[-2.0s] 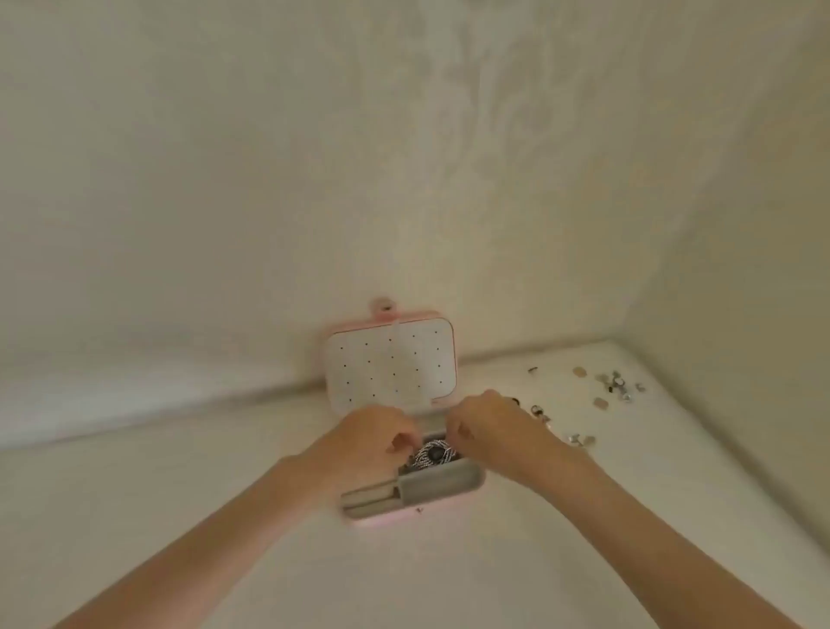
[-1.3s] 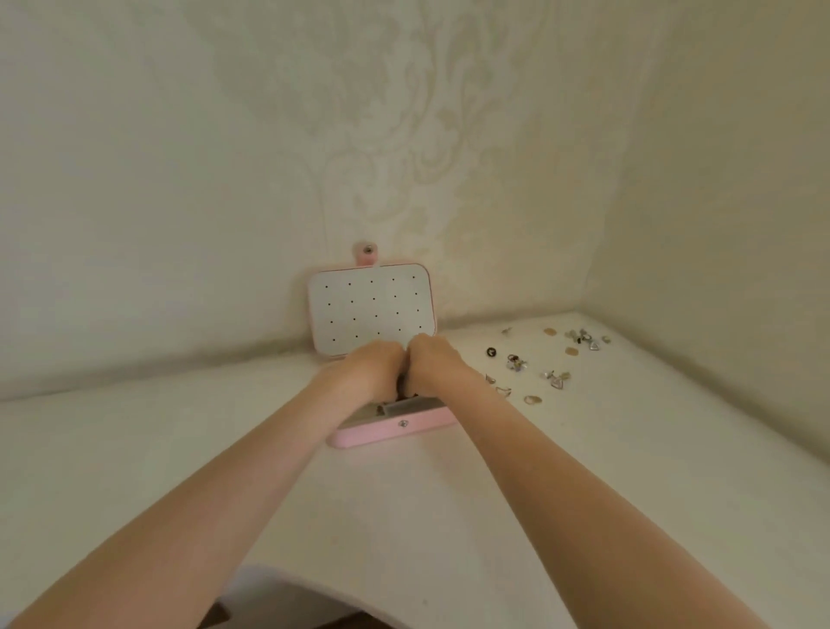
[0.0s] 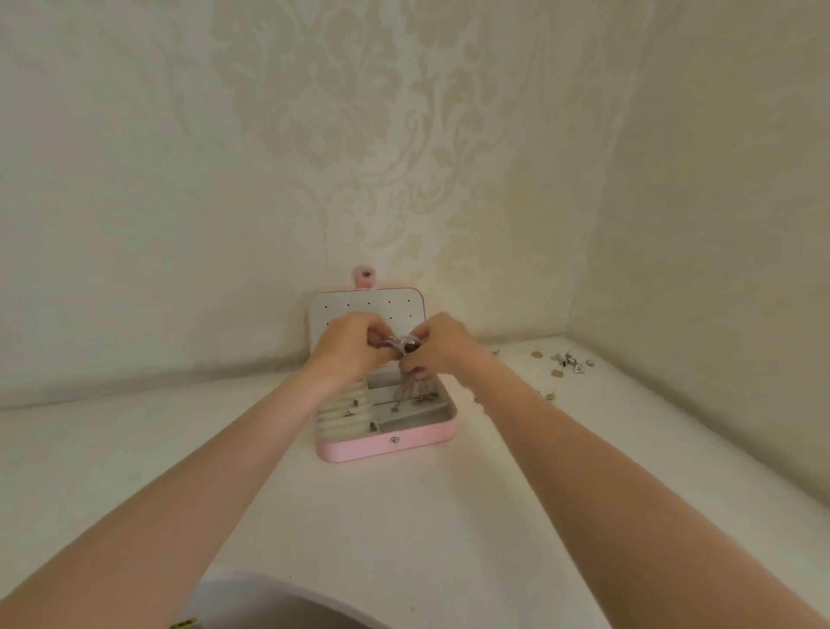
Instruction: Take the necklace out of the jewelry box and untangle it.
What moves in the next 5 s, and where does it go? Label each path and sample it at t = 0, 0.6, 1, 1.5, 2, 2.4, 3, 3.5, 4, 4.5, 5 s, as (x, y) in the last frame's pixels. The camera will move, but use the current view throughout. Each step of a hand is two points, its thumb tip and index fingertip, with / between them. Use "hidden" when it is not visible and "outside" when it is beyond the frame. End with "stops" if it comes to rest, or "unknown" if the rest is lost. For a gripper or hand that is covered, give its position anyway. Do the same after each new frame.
thick silver chain necklace with black oval pendant: (406, 350) (533, 412) (564, 462) (567, 460) (559, 456) (564, 461) (560, 458) (557, 463) (556, 467) (554, 465) (554, 459)
left hand: (396, 353)/(393, 345) (520, 412)/(524, 401) (553, 411)/(563, 416) (566, 416)/(585, 422) (570, 431)/(572, 429) (581, 446)/(568, 440) (561, 411)/(563, 419) (541, 421)/(538, 431) (520, 441)/(534, 443) (522, 442)/(536, 437) (520, 419)/(533, 427)
right hand: (406, 369)/(405, 362) (531, 418)/(522, 407) (582, 400)/(579, 420) (626, 373)/(609, 379) (591, 400)/(593, 392) (572, 390)/(567, 391) (556, 396)/(557, 407) (525, 440)/(543, 422) (524, 440)/(525, 443) (537, 435)/(526, 435) (563, 412)/(551, 409)

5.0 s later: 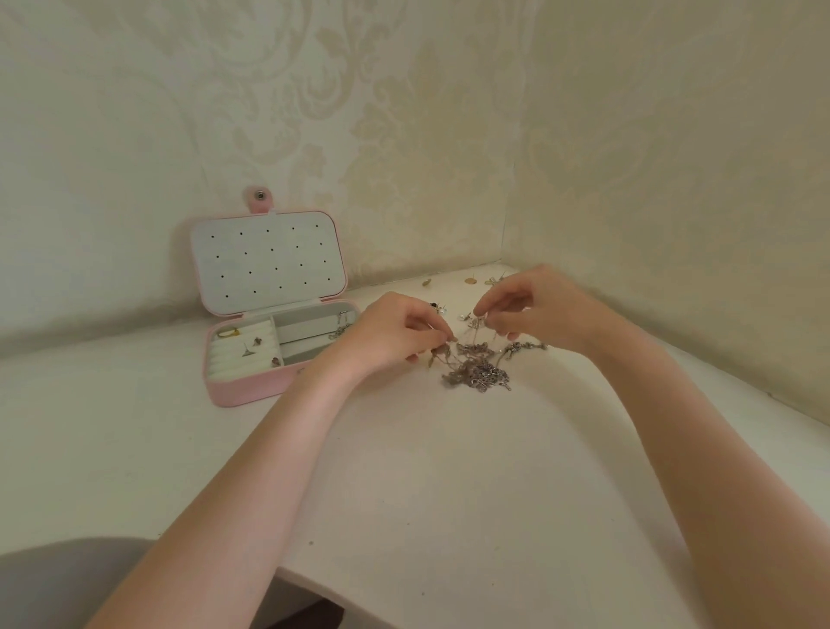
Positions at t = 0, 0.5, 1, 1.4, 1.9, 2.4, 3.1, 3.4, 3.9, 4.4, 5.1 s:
tangle of thin silver and rose-gold necklaces: hidden hidden (419, 379) (414, 379) (430, 345) (420, 346) (381, 357) (400, 367) (405, 378) (400, 381) (400, 351)
left hand: (444, 334)/(456, 339) (464, 293)/(474, 299) (424, 269)/(436, 278) (396, 250)/(411, 256) (460, 274)/(467, 305) (423, 270)/(434, 294) (390, 276)/(401, 291) (439, 296)/(443, 314) (458, 307)/(463, 333) (421, 353)/(425, 364) (433, 304)/(434, 318)
right hand: (489, 321)/(475, 319) (475, 258)/(463, 247) (519, 220)/(510, 206) (511, 207)/(503, 194) (500, 26)/outside (514, 90)/(500, 70) (577, 183)/(558, 178) (558, 353)/(547, 351) (442, 350)/(428, 349) (464, 283)/(460, 288) (434, 326)/(435, 336)

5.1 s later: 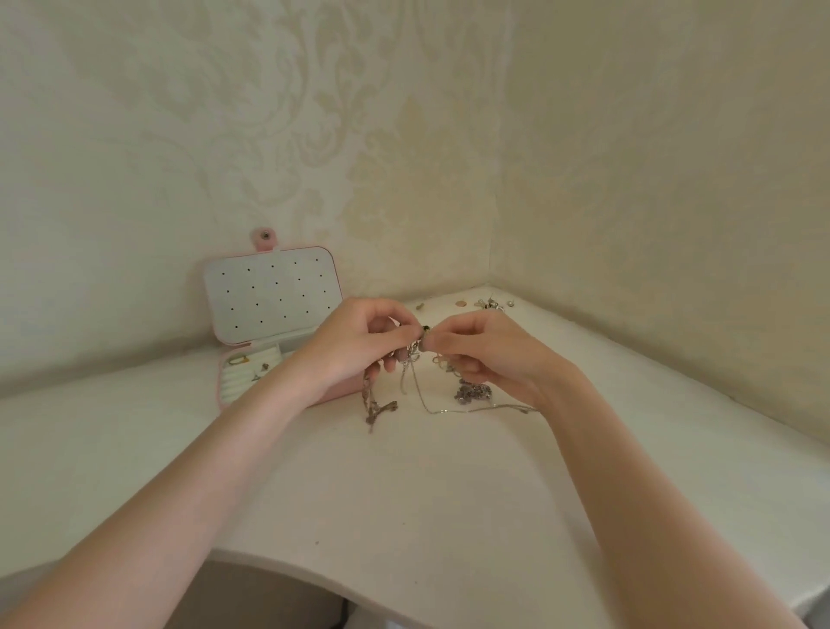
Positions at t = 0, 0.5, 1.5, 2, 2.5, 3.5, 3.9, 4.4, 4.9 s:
tangle of thin silver and rose-gold necklaces: (393, 370) (387, 371) (384, 363) (392, 385) (391, 357) (315, 382) (340, 387) (351, 391) (371, 405)
fine silver necklace with small pendant: hidden hidden hidden hidden hidden (446, 308) (401, 386) (431, 380) (457, 345)
left hand: (420, 327)/(422, 339) (407, 321)/(408, 330) (377, 307)/(381, 316) (422, 343)/(422, 350) (392, 305)/(390, 314) (380, 297)/(368, 304) (366, 307)/(371, 323) (391, 322)/(390, 324) (416, 371)/(418, 378)
right hand: (422, 346)/(423, 355) (432, 351)/(446, 350) (443, 312)/(435, 324) (435, 273)/(436, 300) (458, 272)/(469, 286) (493, 322)/(504, 327) (493, 298)/(488, 313) (512, 224)/(491, 246) (540, 220)/(522, 227)

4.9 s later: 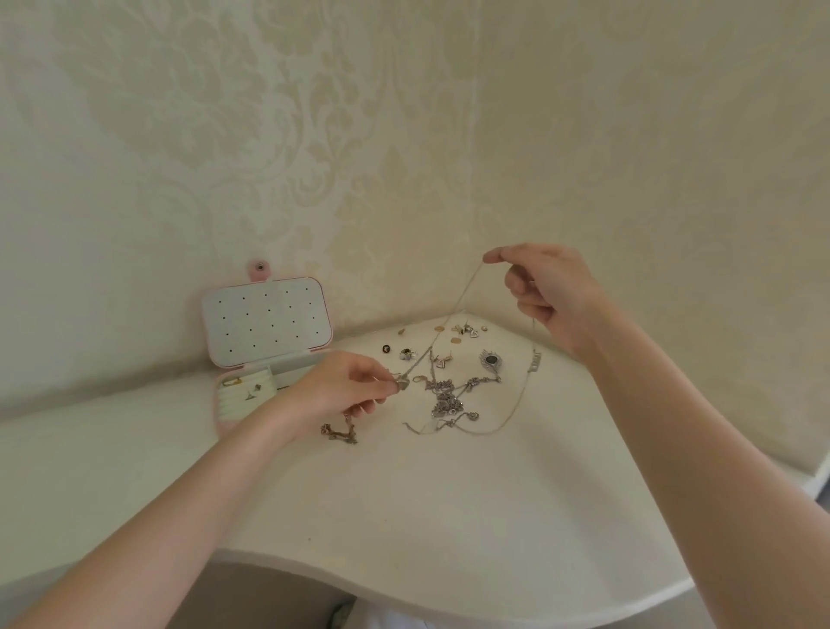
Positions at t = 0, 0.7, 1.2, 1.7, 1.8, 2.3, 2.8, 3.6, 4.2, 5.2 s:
tangle of thin silver and rose-gold necklaces: (357, 418) (370, 426) (366, 435) (390, 434) (387, 439) (355, 436) (338, 433) (347, 432) (350, 445) (349, 444)
fine silver necklace with small pendant: (433, 363) (416, 427) (397, 429) (414, 432) (419, 430) (416, 426) (408, 423) (416, 345) (410, 429) (417, 395)
left hand: (397, 388)/(399, 394) (374, 423)/(376, 423) (361, 431)/(362, 434) (385, 428)/(386, 431) (383, 433)/(383, 437) (378, 407)/(376, 410) (372, 380)/(375, 384) (365, 370)/(365, 377) (363, 394)/(363, 381) (393, 379)/(399, 379)
right hand: (500, 257)/(485, 262) (497, 401)/(498, 412) (431, 416)/(416, 420) (438, 419)/(434, 425) (441, 404)/(437, 418) (438, 395)/(428, 395) (460, 414)/(454, 418) (458, 286)/(483, 286) (479, 360)/(484, 357) (417, 348)/(417, 351)

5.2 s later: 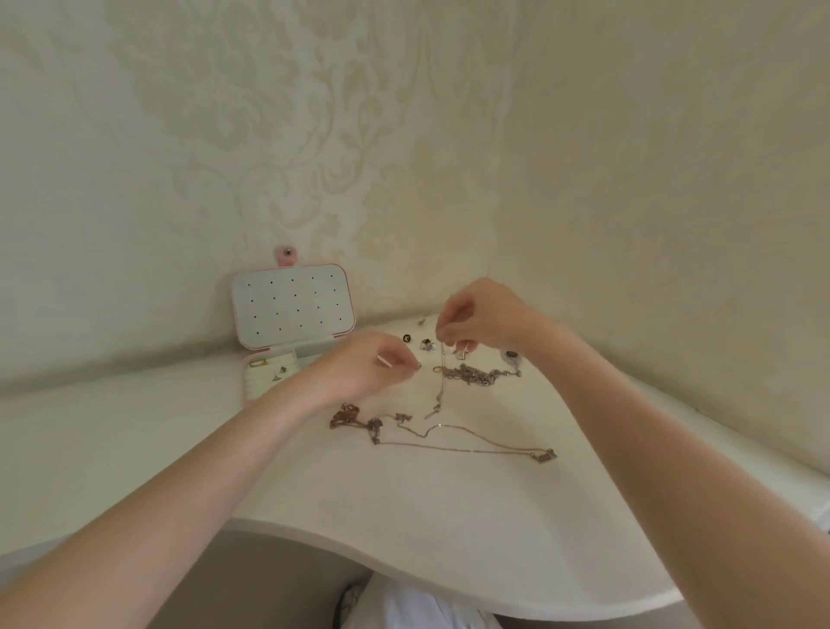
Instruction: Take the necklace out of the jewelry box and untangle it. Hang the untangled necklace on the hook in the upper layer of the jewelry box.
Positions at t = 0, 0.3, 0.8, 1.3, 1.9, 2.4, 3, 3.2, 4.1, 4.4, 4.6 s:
fine silver necklace with small pendant: (441, 383) (430, 357) (415, 251) (338, 244) (295, 256) (304, 276) (355, 246) (355, 249) (277, 218) (264, 242) (259, 244)
grey perforated jewelry box flap: (293, 306) (293, 306) (293, 306) (293, 306) (293, 306) (293, 306) (293, 306) (302, 306) (311, 355) stops
left hand: (417, 366)/(423, 367) (438, 298)/(443, 294) (385, 294)/(397, 301) (277, 271)/(281, 278) (246, 196)/(245, 199) (309, 220)/(306, 228) (283, 260)/(288, 255) (292, 256)/(293, 255) (285, 236)/(298, 238) (270, 277)/(278, 275) (267, 291)/(273, 287)
right hand: (442, 337)/(441, 340) (426, 284)/(426, 289) (447, 214)/(445, 216) (410, 225)/(405, 225) (356, 319)/(348, 320) (305, 224)/(290, 220) (330, 204)/(322, 209) (331, 211)/(323, 216) (246, 160)/(239, 162) (242, 183)/(234, 183) (242, 178)/(235, 178)

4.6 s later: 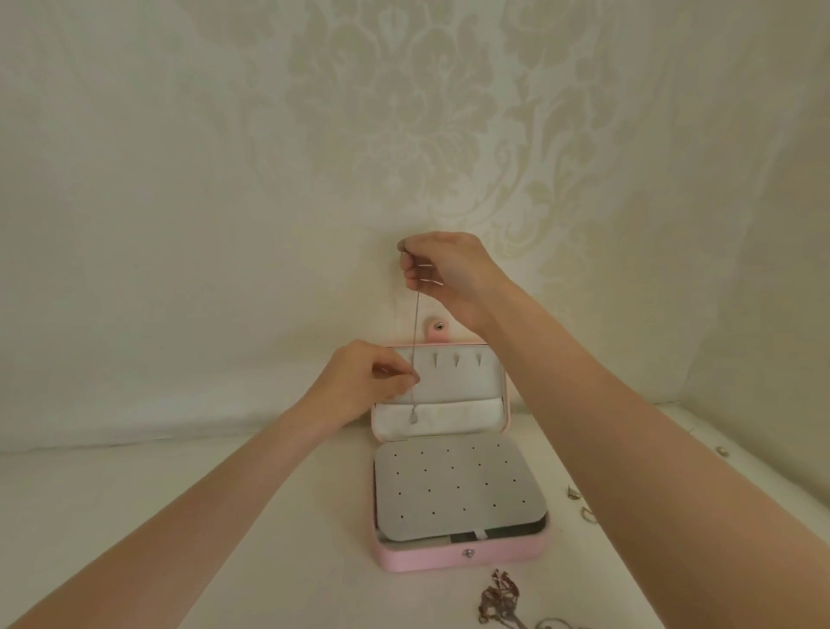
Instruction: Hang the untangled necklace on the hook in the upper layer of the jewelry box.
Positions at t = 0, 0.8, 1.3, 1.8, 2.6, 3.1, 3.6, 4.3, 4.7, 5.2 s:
fine silver necklace with small pendant: (415, 337) (416, 344) (390, 329) (392, 338) (386, 349) (392, 359) (389, 364) (392, 373) (398, 358) (408, 353)
left hand: (412, 381)/(420, 383) (379, 425)/(383, 409) (385, 385)/(377, 400) (399, 421)/(394, 420) (383, 356)/(379, 348) (388, 352)/(387, 351) (382, 359)/(383, 352) (401, 374)/(392, 356) (405, 361)/(402, 330) (408, 380)/(410, 374)
right hand: (405, 247)/(398, 249) (400, 279)/(393, 285) (391, 261)/(382, 264) (392, 265)/(383, 269) (391, 279)/(382, 285) (444, 317)/(435, 316) (454, 331)/(444, 326) (411, 329)/(403, 335) (409, 304)/(402, 310) (414, 308)/(406, 316)

